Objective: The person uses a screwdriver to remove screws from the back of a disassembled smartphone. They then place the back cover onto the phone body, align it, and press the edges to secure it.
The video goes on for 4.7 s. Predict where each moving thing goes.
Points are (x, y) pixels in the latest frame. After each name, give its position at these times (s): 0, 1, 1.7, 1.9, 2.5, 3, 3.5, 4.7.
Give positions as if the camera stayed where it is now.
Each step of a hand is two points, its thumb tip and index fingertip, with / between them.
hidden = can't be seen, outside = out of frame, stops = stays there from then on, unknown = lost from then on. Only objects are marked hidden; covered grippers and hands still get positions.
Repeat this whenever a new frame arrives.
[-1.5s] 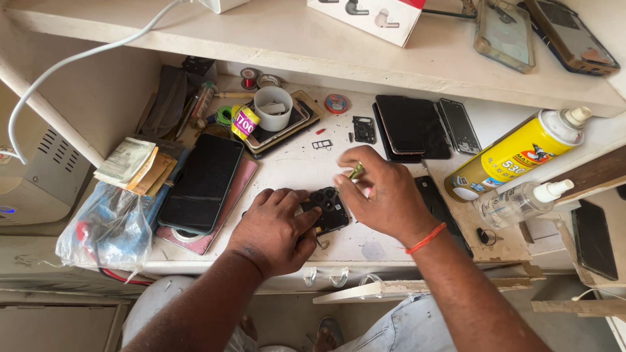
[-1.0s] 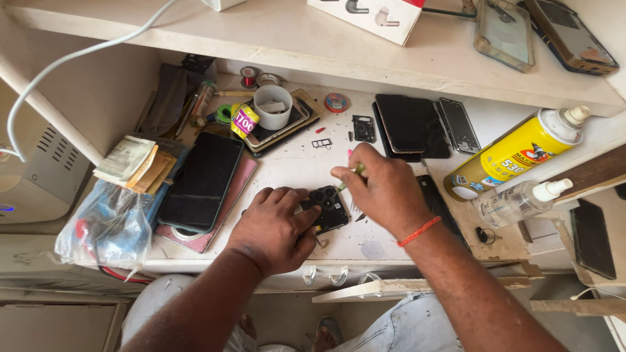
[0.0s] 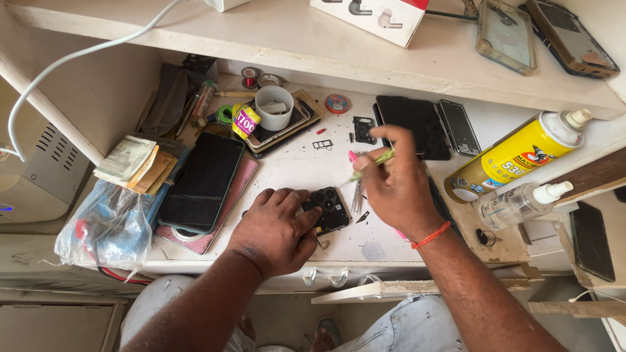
green precision screwdriver: (373, 163) (343, 207) (352, 197) (349, 195) (342, 189) (356, 193) (354, 207) (352, 202)
right hand: (363, 157)/(375, 135) (355, 200)/(341, 198) (346, 203)/(342, 197) (339, 201)/(340, 198) (337, 196)/(346, 201) (346, 200)/(344, 194) (361, 206)/(340, 202) (353, 204)/(340, 201)

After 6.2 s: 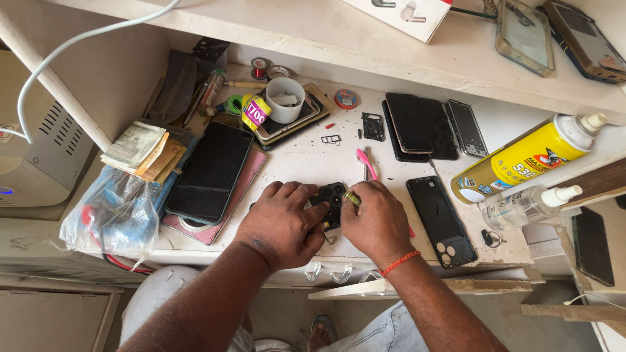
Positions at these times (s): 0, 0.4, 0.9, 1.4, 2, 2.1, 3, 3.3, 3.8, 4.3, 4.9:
green precision screwdriver: (352, 198) (368, 188) (366, 191) (369, 193) (395, 193) (395, 182) (379, 178) (379, 178) (364, 163) (367, 169) (362, 176)
right hand: (348, 200)/(352, 196) (358, 191)/(359, 190) (352, 193)/(354, 191) (355, 194)/(355, 191) (407, 164)/(399, 167) (385, 179)/(391, 172) (362, 188)/(405, 155) (362, 190)/(403, 155) (343, 171)/(364, 151) (352, 173)/(368, 162) (350, 178)/(355, 158)

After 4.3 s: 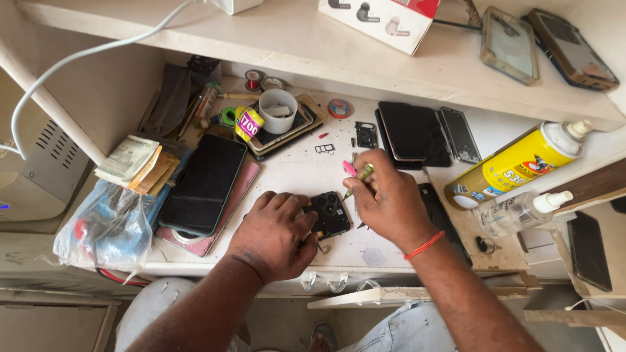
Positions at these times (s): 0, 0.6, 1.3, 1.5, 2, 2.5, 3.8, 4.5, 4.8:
green precision screwdriver: (361, 177) (356, 184) (401, 144) (367, 140) (347, 132) (343, 192) (342, 208) (344, 214) (331, 210)
left hand: (311, 239)/(312, 217) (309, 242)/(311, 219) (311, 242)/(312, 220) (312, 243)/(312, 222) (315, 247)/(311, 232) (315, 244)/(310, 230) (312, 234)/(306, 214) stops
right hand: (347, 181)/(362, 170) (345, 186)/(349, 166) (390, 146)/(399, 126) (361, 146)/(358, 146) (343, 139)/(346, 139) (335, 200)/(331, 197) (336, 214)/(326, 207) (336, 217)/(328, 208) (335, 212)/(325, 203)

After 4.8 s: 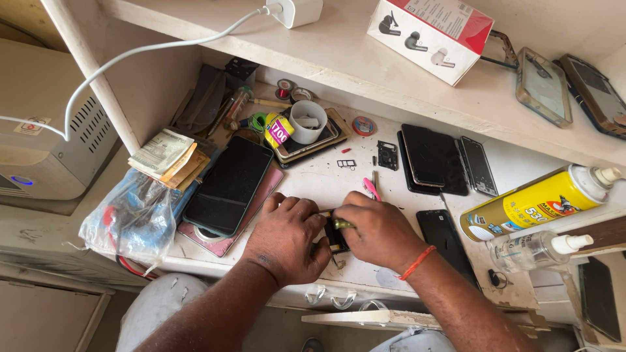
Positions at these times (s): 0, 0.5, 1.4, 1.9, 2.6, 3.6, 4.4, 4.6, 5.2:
green precision screwdriver: (343, 225) (356, 220) (358, 209) (354, 204) (350, 196) (363, 186) (367, 202) stops
left hand: (322, 244)/(318, 224) (324, 244)/(322, 220) (329, 216)/(317, 205) (330, 221)/(318, 205) stops
right hand: (346, 227)/(337, 217) (355, 222)/(344, 216) (342, 219)/(342, 212) (339, 218)/(341, 213) (339, 217)/(339, 210) (350, 192)/(351, 197) (361, 196)/(374, 179) (360, 197)/(374, 180) (357, 193)/(366, 179)

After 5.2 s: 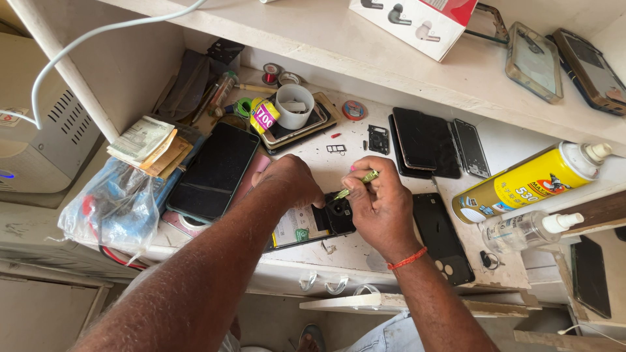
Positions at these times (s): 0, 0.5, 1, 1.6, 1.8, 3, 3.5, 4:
green precision screwdriver: (357, 185) (341, 183) (345, 179) (353, 178) (354, 178) (391, 198) stops
left hand: (320, 210)/(308, 194) (322, 209)/(300, 195) (311, 211)/(303, 197) (305, 212)/(303, 200) (307, 211)/(308, 200) (305, 205)/(308, 197) (324, 213)/(337, 194) (396, 230)/(391, 214)
right hand: (348, 179)/(357, 164) (325, 185)/(327, 168) (326, 184)/(332, 168) (324, 185)/(339, 172) (332, 186)/(328, 164) (373, 203)/(386, 198) (433, 215)/(435, 210) (439, 224)/(438, 226)

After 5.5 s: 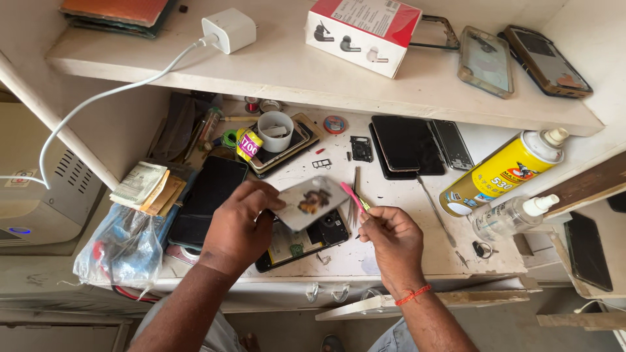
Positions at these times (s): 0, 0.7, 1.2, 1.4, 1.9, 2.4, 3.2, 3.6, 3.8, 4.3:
phone back cover with camera holes: (309, 202) (293, 172) (306, 194) (303, 194) (298, 197) (296, 198) stops
left hand: (264, 215)/(277, 206) (268, 203)/(258, 204) (282, 218)/(275, 217) (284, 215)/(278, 215) (287, 215)/(280, 214) stops
right hand: (364, 218)/(368, 213) (355, 209)/(356, 202) (345, 214)/(343, 207) (337, 213)/(336, 205) (333, 215)/(332, 208) (337, 217)/(330, 213) (336, 218)/(336, 214) (332, 220)/(332, 218) stops

